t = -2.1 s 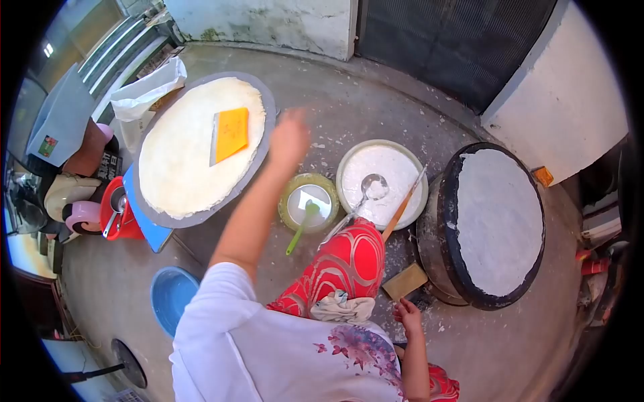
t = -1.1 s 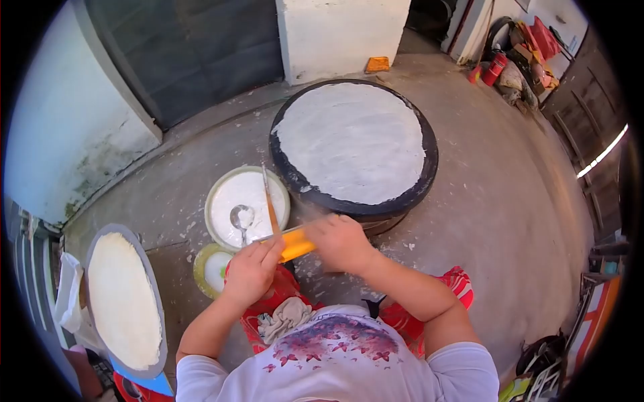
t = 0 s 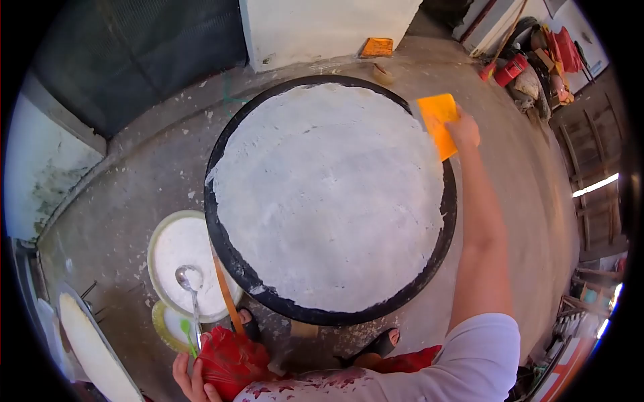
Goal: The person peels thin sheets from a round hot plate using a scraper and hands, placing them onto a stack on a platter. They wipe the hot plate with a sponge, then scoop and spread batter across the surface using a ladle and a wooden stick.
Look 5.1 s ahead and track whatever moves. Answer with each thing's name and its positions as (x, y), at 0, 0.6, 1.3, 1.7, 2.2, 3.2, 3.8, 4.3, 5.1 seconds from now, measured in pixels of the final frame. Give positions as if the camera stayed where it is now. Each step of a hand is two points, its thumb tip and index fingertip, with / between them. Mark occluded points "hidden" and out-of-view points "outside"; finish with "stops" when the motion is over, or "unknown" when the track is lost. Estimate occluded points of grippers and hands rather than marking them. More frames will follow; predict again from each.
yellow scraper with metal blade: (438, 124) (299, 67) (291, 345) (417, 245) (409, 297) (321, 324) (290, 329) (290, 295) (341, 389)
thin round pancake sheet: (328, 196) (328, 196) (328, 196) (328, 196) (328, 196) (331, 188) (345, 177) (356, 162) (332, 189)
left hand: (210, 384)/(197, 360) (202, 374)/(189, 352) outside/(187, 386) outside/(191, 397) outside/(198, 397) (258, 316)/(250, 296) (302, 246)/(303, 241) (327, 207)/(327, 196) (285, 299)/(296, 286)
right hand: (450, 124)/(460, 106) (315, 61)/(302, 42) (283, 368)/(283, 362) (427, 249)/(439, 234) (412, 305)/(426, 299) (348, 338)/(343, 331) (314, 342)/(309, 332) (311, 308)/(308, 300) (372, 396)/(365, 390)

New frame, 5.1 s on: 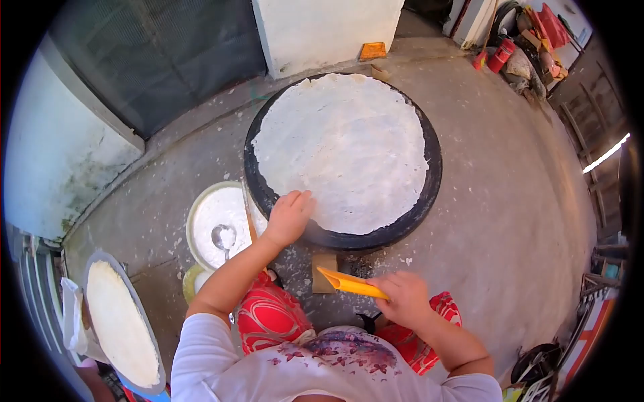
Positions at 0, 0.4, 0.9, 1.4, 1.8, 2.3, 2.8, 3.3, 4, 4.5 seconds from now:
yellow scraper with metal blade: (350, 284) (351, 290) (347, 304) (356, 296) (311, 262) (103, 221) (140, 363) (208, 271) (131, 301) (117, 318)
thin round pancake sheet: (340, 151) (343, 127) (335, 168) (316, 172) (186, 183) (107, 213) (101, 330) (126, 325) stops
left hand: (305, 212)/(313, 200) (334, 182)/(335, 182) (331, 254)/(347, 233) (238, 199)/(238, 199) (84, 201)/(80, 197) (38, 249)/(38, 244) (127, 389)/(118, 383) (143, 385)/(140, 381) (145, 329)/(146, 323) (124, 329)/(128, 328)
right hand: (380, 297)/(371, 283) (374, 302)/(368, 288) (371, 314)/(365, 300) (391, 299)/(383, 281) (312, 208)/(328, 161) (54, 194)/(55, 184) (111, 335)/(102, 333) (171, 239)/(161, 224) (137, 301)/(140, 291) (252, 269)/(252, 267)

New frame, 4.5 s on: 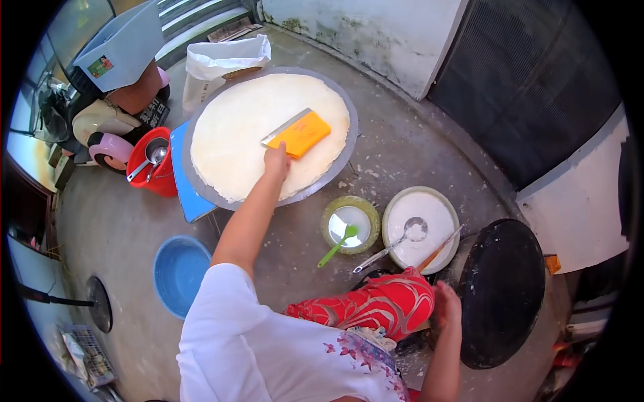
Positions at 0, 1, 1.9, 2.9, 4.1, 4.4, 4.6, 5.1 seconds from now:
long wooden spreading stick: (439, 249) (446, 253) (534, 296) (486, 239) (401, 219) (404, 218) (396, 223) (413, 220)
green plastic spatula: (338, 245) (338, 245) (338, 245) (353, 236) (356, 237) (341, 226) (361, 246) (346, 229)
left hand: (283, 143)/(285, 147) (286, 173)/(285, 153) (355, 253)/(364, 248) (340, 258)/(340, 242) (337, 254)/(335, 262) (327, 244)/(325, 250) (339, 263)/(337, 270) (330, 244)/(325, 249)
right hand: (445, 285)/(440, 282) (404, 276)/(414, 284) (495, 325)/(503, 319) (449, 296)/(456, 281) (409, 257)/(400, 250) (413, 258)/(406, 250) (403, 259)/(399, 254) (415, 259)/(414, 254)

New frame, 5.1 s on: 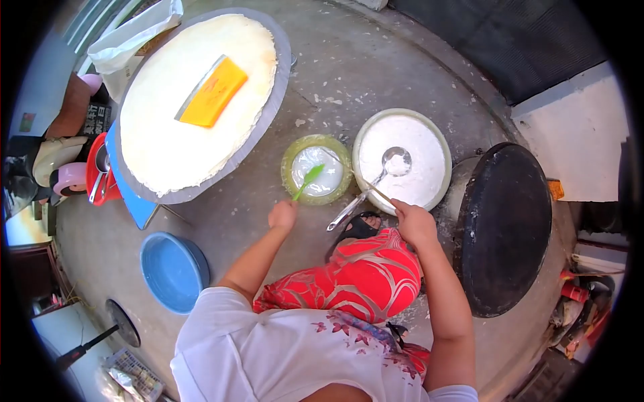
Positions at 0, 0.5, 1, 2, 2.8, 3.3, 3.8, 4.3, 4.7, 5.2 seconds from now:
long wooden spreading stick: (372, 188) (362, 180) (388, 194) (464, 249) (468, 257) (470, 258) (470, 256) (470, 254) (483, 253) (487, 261)
green plastic spatula: (308, 181) (312, 187) (311, 180) (330, 186) stops
metal ladle: (378, 180) (378, 180) (378, 180) (397, 188) (416, 167) (394, 191) (406, 171) (395, 190) (409, 190) (458, 164)
left hand: (294, 201)/(292, 207) (295, 214)/(289, 218) (297, 201)/(295, 206) (371, 203)/(366, 202) (403, 190)/(393, 191) (380, 206)/(380, 216) (385, 194)/(376, 192) (382, 204)/(375, 212) (388, 207)/(393, 222) (443, 212)/(440, 221)
right hand: (396, 212)/(395, 204) (394, 209)/(388, 197) (428, 233)/(422, 219) (454, 316)/(458, 303) (453, 328)/(460, 315) (451, 329)/(459, 316) (451, 328)/(460, 315) (452, 326)/(459, 313) (458, 325)/(456, 316) (452, 335)/(457, 326)

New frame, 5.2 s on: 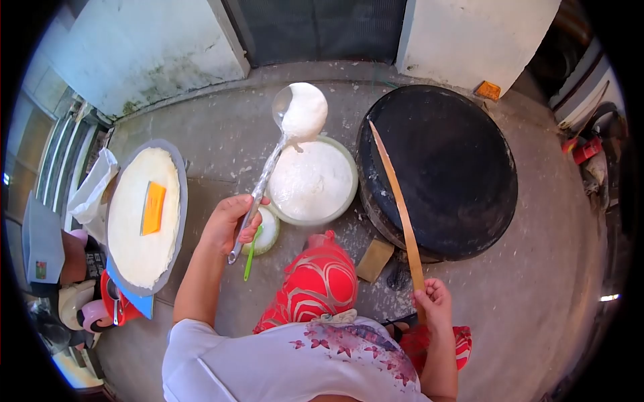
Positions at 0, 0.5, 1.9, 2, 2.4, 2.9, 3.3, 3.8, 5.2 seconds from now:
long wooden spreading stick: (399, 204) (427, 195) (401, 174) (401, 163) (398, 147) (422, 133) (409, 134) (444, 125) (476, 140)
metal ladle: (273, 158) (364, 121) (392, 89) (397, 80) (357, 99) (305, 189) stops
left hand: (250, 197)/(264, 204) (351, 151)/(359, 153) (384, 109)/(393, 111) (386, 99)/(399, 102) (342, 124)/(360, 122) (296, 209)/(308, 205) stops
right hand: (417, 291)/(419, 280) (442, 266)/(449, 247) (431, 224)/(426, 203) (429, 209)/(424, 188) (423, 193)/(421, 175) (434, 177)/(436, 160) (422, 176)/(426, 159) (454, 168)/(459, 154) (472, 181)/(481, 167)

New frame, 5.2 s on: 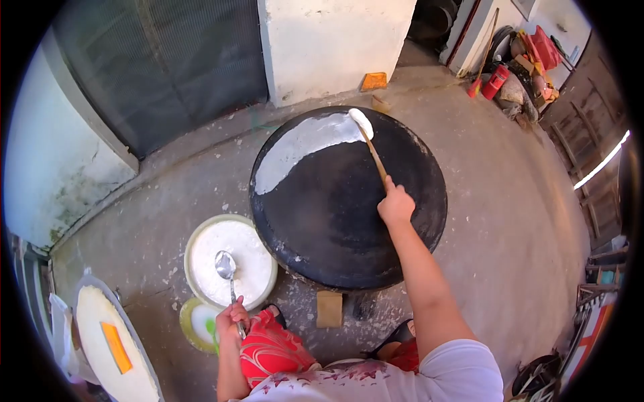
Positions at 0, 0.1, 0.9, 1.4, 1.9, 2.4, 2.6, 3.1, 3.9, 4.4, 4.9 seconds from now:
long wooden spreading stick: (373, 153) (365, 159) (363, 146) (406, 164) (421, 188) (424, 181) (430, 176) (395, 183) (399, 184) (343, 199) (352, 202)
metal ladle: (230, 283) (229, 283) (228, 281) (226, 280) (215, 283) (235, 285) (248, 289) (238, 293) (222, 295) stops
left hand: (231, 303)/(239, 297) (230, 302)/(238, 296) (229, 301)/(238, 295) (227, 301)/(235, 296) (217, 304)/(225, 297) (241, 312)/(251, 301) (250, 312)/(264, 304) (243, 315)/(254, 308) (230, 320)/(241, 314) stops
right hand: (386, 197)/(390, 178) (370, 206)/(379, 184) (380, 191)/(384, 173) (403, 214)/(416, 190) (420, 237)/(433, 219) (435, 205)/(430, 195) (435, 204)/(432, 196) (418, 212)/(415, 204) (411, 222)/(410, 214) (377, 225)/(373, 216) (373, 239)/(371, 231)

